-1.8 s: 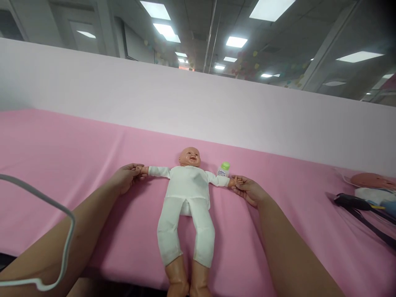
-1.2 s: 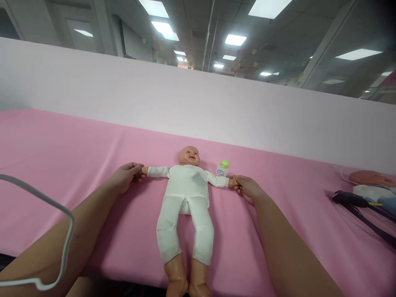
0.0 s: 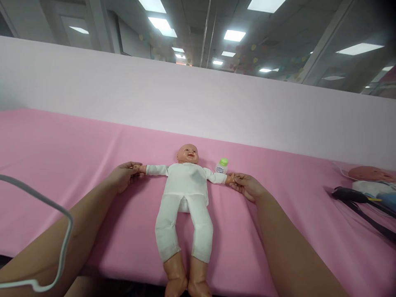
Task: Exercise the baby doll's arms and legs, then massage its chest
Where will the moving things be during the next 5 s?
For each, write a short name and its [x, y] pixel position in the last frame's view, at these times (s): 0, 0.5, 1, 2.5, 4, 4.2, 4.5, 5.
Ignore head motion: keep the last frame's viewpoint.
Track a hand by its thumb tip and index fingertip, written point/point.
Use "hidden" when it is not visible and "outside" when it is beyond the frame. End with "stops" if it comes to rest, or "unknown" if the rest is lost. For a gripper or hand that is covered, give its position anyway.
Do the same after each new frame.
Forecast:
left hand: [142, 170]/[142, 166] [145, 165]/[141, 168] [144, 171]/[140, 165] [177, 185]/[184, 180] [144, 160]/[142, 165] unknown
right hand: [232, 178]/[230, 174] [230, 175]/[231, 180] [230, 183]/[228, 177] [198, 191]/[191, 190] unknown

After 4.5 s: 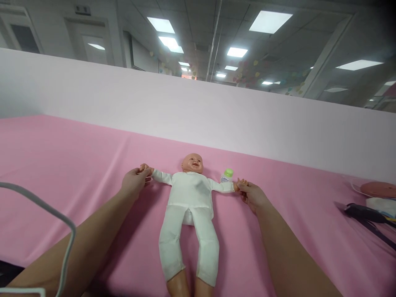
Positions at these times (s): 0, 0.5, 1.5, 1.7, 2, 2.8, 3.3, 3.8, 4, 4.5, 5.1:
left hand: [153, 169]/[150, 172] [181, 188]/[183, 182] [156, 167]/[156, 168] [149, 170]/[150, 171] [152, 169]/[152, 169] [184, 197]/[192, 191] [167, 171]/[168, 169] [151, 173]/[149, 172] [149, 169]/[150, 172] [177, 179]/[177, 175] [185, 194]/[190, 187]
right hand: [236, 184]/[237, 183] [211, 188]/[208, 180] [230, 179]/[234, 175] unknown

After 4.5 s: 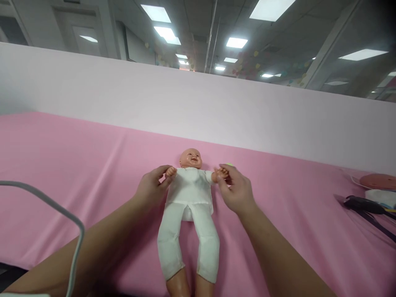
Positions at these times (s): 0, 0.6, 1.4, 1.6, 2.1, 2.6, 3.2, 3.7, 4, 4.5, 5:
left hand: [174, 175]/[174, 172] [183, 190]/[188, 183] [146, 163]/[147, 165] [148, 164]/[148, 167] [177, 181]/[178, 175] [182, 193]/[188, 187] [152, 165]/[150, 168] [150, 166]/[147, 167] [170, 175]/[169, 170] [183, 191]/[189, 186] [166, 171]/[166, 167]
right hand: [219, 176]/[218, 167] [201, 200]/[189, 196] [234, 181]/[237, 181] [234, 183]/[237, 181] [216, 177]/[218, 169] [201, 199]/[189, 197] unknown

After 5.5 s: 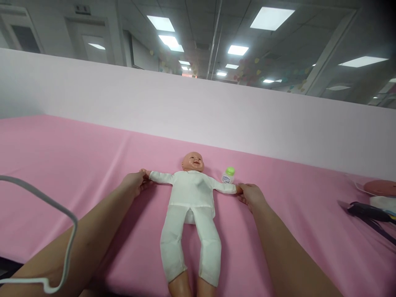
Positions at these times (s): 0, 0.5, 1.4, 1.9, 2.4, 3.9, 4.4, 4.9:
left hand: [146, 172]/[147, 172] [155, 162]/[155, 165] [185, 190]/[187, 181] [147, 169]/[150, 170] [152, 163]/[155, 166] [147, 172]/[145, 168] [148, 181]/[149, 173] [142, 190]/[144, 185]

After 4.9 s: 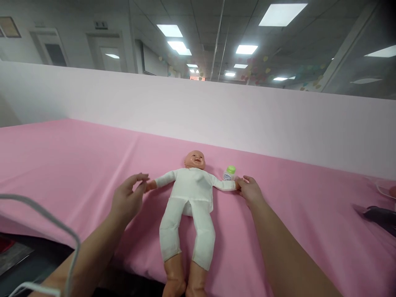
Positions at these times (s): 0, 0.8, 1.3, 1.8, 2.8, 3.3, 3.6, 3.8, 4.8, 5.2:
left hand: [145, 183]/[147, 178] [162, 284]/[158, 247] [128, 245]/[138, 230] [156, 228]/[160, 211] [157, 255]/[164, 234] [146, 286]/[153, 257] [148, 284]/[155, 254] [160, 265]/[165, 249] [169, 248]/[174, 226] [150, 279]/[161, 253]
right hand: [236, 178]/[242, 176] [232, 181]/[245, 173] [236, 175]/[241, 174] [214, 178]/[216, 164] [230, 172]/[237, 166] [236, 181]/[238, 185] unknown

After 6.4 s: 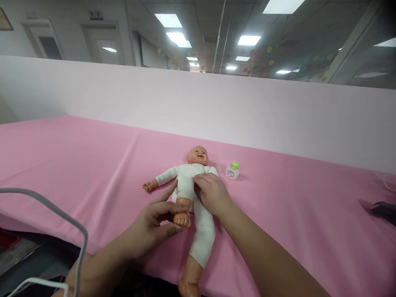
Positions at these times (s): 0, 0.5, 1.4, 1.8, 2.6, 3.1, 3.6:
left hand: [184, 226]/[189, 215] [162, 250]/[170, 236] [156, 268]/[166, 246] [169, 247]/[178, 229] [163, 242]/[174, 224] [152, 282]/[163, 259] [154, 291]/[163, 260]
right hand: [199, 184]/[191, 183] [219, 174]/[222, 162] [243, 170]/[256, 163] [207, 178]/[205, 171] [223, 168]/[226, 164] unknown

